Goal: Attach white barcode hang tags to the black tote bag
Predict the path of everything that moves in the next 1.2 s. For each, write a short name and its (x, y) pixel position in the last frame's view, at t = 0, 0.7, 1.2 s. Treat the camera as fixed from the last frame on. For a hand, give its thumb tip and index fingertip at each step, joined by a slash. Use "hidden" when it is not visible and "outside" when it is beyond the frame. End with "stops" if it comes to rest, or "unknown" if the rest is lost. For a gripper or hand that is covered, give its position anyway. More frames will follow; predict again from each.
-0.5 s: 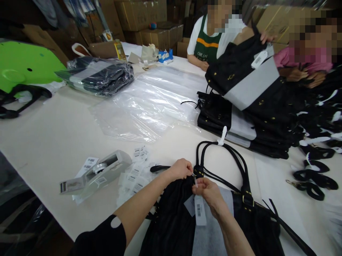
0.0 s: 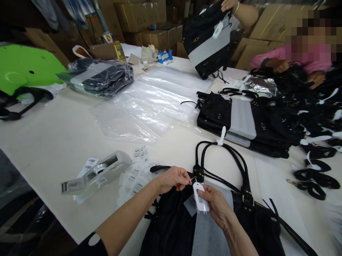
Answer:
white barcode hang tags: (200, 197) (193, 196) (189, 190)
left hand: (190, 183)/(189, 182) (193, 229)/(198, 216) (193, 205)/(193, 195)
right hand: (196, 191)/(198, 188) (192, 194)/(192, 193) (197, 190)/(191, 198)

